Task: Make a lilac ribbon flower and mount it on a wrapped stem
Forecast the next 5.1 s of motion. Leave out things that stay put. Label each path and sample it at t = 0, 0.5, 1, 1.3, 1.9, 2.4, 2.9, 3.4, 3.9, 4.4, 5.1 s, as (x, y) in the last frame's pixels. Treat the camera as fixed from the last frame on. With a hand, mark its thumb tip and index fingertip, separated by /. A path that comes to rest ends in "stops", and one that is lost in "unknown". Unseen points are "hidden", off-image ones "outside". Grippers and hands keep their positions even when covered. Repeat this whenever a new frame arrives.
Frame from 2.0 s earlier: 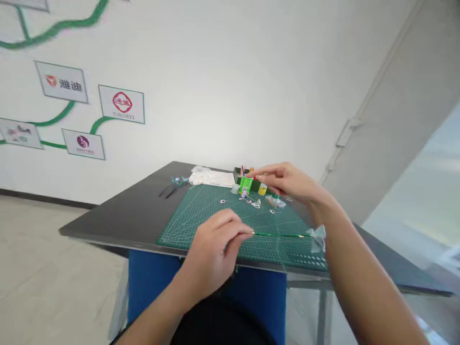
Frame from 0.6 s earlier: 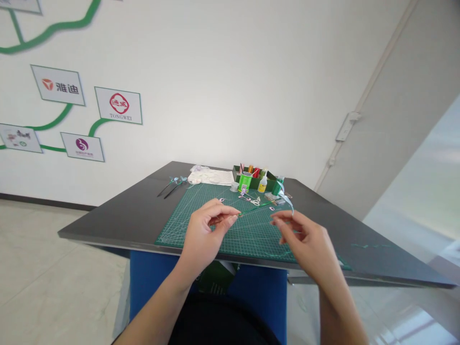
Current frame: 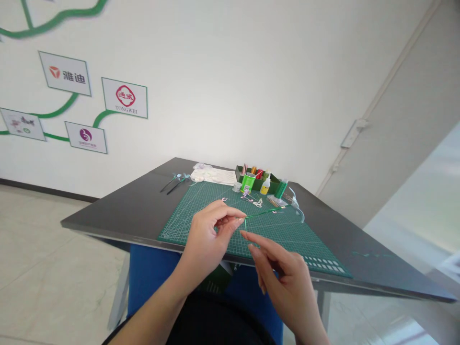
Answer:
pale blue ribbon flower on green stem: (275, 210) (279, 218) (291, 241) (291, 234) (270, 206) (270, 209) (273, 208) (278, 213) (290, 234) (282, 211) (288, 183)
green wrapping thread: (247, 231) (250, 254) (274, 231) (263, 222) (260, 216) (271, 236) (248, 231) (255, 258) (276, 221) (257, 220) (255, 211)
left hand: (240, 217)/(246, 223) (243, 220)/(247, 230) (253, 232)/(259, 244) (250, 228)/(255, 240) (239, 216)/(244, 219) (241, 217)/(246, 220) (239, 216)/(246, 220) (242, 218)/(246, 226) (250, 229)/(256, 239) (242, 213)/(246, 221) (254, 188)/(255, 192)
right hand: (249, 246)/(236, 237) (259, 288)/(236, 275) (258, 171)/(245, 173) (250, 198)/(243, 198) (271, 216)/(268, 218) (278, 215)/(273, 216) (245, 241)/(237, 223) (269, 269)/(241, 261) (264, 164)/(248, 163) (246, 208)/(238, 209) (261, 221)/(252, 223)

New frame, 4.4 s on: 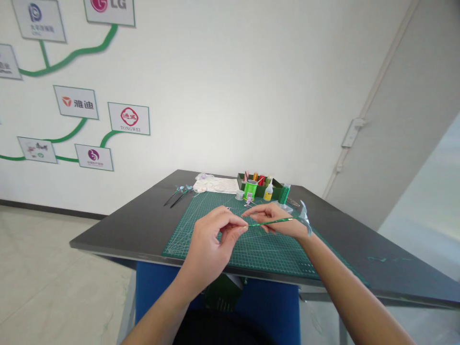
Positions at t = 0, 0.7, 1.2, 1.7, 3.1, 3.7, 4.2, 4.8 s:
pale blue ribbon flower on green stem: (282, 220) (285, 191) (279, 188) (284, 194) (307, 224) (283, 203) (273, 199) (283, 214)
green wrapping thread: (262, 230) (259, 220) (280, 208) (255, 217) (285, 208) (256, 219) (292, 227) (254, 236)
left hand: (243, 225)/(248, 233) (253, 199)/(254, 203) (251, 196)/(250, 199) (251, 200)/(254, 204) (262, 217)/(267, 227) (250, 210)/(254, 214) (248, 212)/(246, 212) (254, 226)/(254, 228)
right hand: (249, 218)/(242, 219) (265, 230)/(257, 233) (298, 206)/(294, 206) (249, 226)/(245, 201) (273, 165)/(259, 165) (261, 224)/(251, 222) (324, 229)/(317, 227) (254, 243)/(246, 222)

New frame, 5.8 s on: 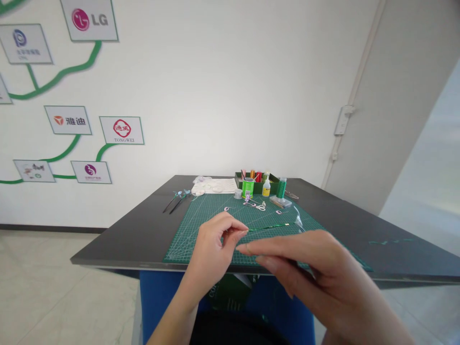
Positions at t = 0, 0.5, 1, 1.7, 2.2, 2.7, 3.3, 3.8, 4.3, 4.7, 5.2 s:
pale blue ribbon flower on green stem: (279, 225) (287, 236) (266, 210) (262, 204) (266, 209) (270, 211) (278, 224) (283, 224) (256, 197) (254, 197) (265, 204)
green wrapping thread: (252, 251) (271, 224) (247, 234) (291, 224) (244, 234) (245, 237) (274, 248) (260, 217) (253, 227) (288, 227) (245, 236)
left hand: (242, 228)/(246, 239) (246, 233)/(251, 244) (235, 223)/(241, 225) (241, 222)/(241, 221) (238, 222)/(244, 222) (238, 221)/(245, 224) (244, 225)/(250, 234) (243, 226)/(248, 236) (234, 218)/(235, 217) (240, 219)/(237, 215) (244, 225)/(244, 224)
right hand: (258, 255)/(230, 259) (249, 179)/(236, 181) (250, 232)/(243, 237) (320, 218)/(317, 217) (240, 237)/(233, 218) (248, 246)/(234, 242) (258, 194)/(240, 194) (248, 200)/(242, 200) (263, 233)/(258, 236) (313, 220)/(311, 221) (244, 244)/(243, 215)

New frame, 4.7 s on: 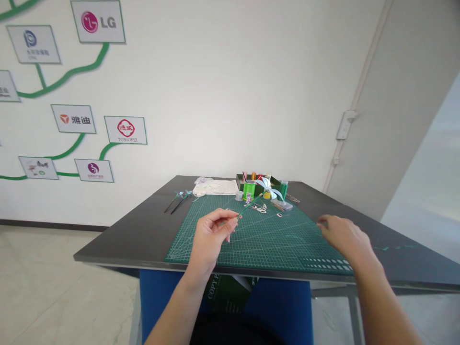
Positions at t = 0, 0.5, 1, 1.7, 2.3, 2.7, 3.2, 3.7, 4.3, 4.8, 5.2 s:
pale blue ribbon flower on green stem: (256, 198) (267, 206) (270, 208) (279, 232) (279, 219) (267, 209) (266, 207) (272, 213) (281, 221) (295, 238) (290, 229)
green wrapping thread: (289, 230) (247, 237) (249, 238) (278, 262) (257, 239) (271, 257) (285, 231) (247, 239) (258, 249) (281, 220) (259, 230)
left hand: (242, 220)/(239, 216) (246, 226)/(246, 225) (242, 226)/(247, 226) (247, 230)/(255, 239) (237, 226)/(245, 236) (238, 223)/(242, 225) (239, 223)/(243, 223) (237, 224)/(247, 227) (241, 229)/(251, 235) (250, 234)/(258, 246) (246, 232)/(248, 241)
right hand: (314, 223)/(312, 224) (245, 245)/(244, 217) (251, 246)/(237, 242) (267, 210)/(246, 216) (251, 223)/(243, 225) (267, 241)/(258, 244) (310, 217)/(307, 213) (243, 246)/(234, 234) (270, 244)/(250, 247) (250, 168)/(241, 176) (242, 214)/(237, 219)

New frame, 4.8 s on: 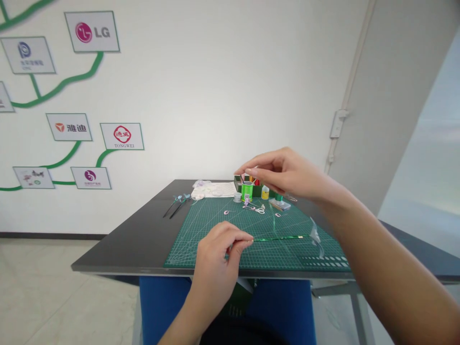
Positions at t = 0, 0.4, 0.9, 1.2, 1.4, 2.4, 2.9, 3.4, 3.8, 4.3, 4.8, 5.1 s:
pale blue ribbon flower on green stem: (289, 238) (284, 229) (267, 209) (265, 207) (268, 212) (277, 222) (284, 239) (290, 231) (263, 208) (259, 204) (262, 209) (265, 211)
green wrapping thread: (274, 220) (256, 232) (259, 230) (284, 229) (270, 254) (250, 243) (290, 278) (260, 230) (260, 263) (286, 237) (245, 238) (247, 238)
left hand: (246, 236)/(254, 247) (242, 234)/(244, 243) (243, 224)/(243, 226) (243, 224)/(243, 225) (242, 226)/(246, 228) (241, 229)/(249, 237) (248, 235)/(255, 245) (245, 235)/(251, 245) (237, 224)/(240, 223) (239, 222)/(237, 225) (243, 228)/(242, 230) (241, 229)/(242, 231)
right hand: (243, 172)/(235, 179) (239, 216)/(234, 221) (270, 231)/(265, 234) (301, 216)/(296, 219) (269, 222)/(264, 224) (262, 255)/(241, 252) (279, 225)/(255, 230) (249, 208)/(240, 209) (259, 246)/(251, 251) (310, 234)/(308, 238) (246, 241)/(241, 222) (245, 242)/(240, 226)

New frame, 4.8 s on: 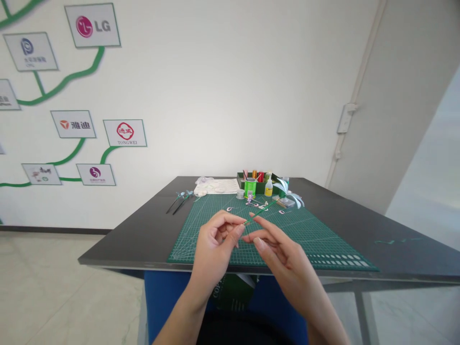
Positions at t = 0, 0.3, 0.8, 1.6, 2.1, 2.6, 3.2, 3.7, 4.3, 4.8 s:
pale blue ribbon flower on green stem: (268, 205) (271, 208) (284, 214) (295, 223) (304, 229) (301, 227) (302, 231) (301, 226) (302, 226) (315, 229)
green wrapping thread: (249, 235) (252, 235) (258, 239) (286, 268) (264, 244) (265, 241) (265, 242) (264, 240) (265, 242) (278, 243)
left hand: (248, 224)/(247, 227) (245, 226)/(246, 228) (253, 229)/(256, 233) (254, 231)/(259, 237) (253, 233)/(261, 240) (256, 234)/(267, 238) (255, 235)/(264, 244) (258, 233)/(269, 239) (255, 231)/(265, 239) (253, 232)/(263, 242)
right hand: (251, 238)/(245, 218) (250, 239)/(244, 223) (258, 241)/(248, 232) (265, 247)/(248, 237) (266, 247)/(248, 241) (269, 245)/(251, 241) (268, 243)/(253, 247) (268, 243)/(252, 242) (271, 247)/(254, 240) (285, 247)/(264, 243)

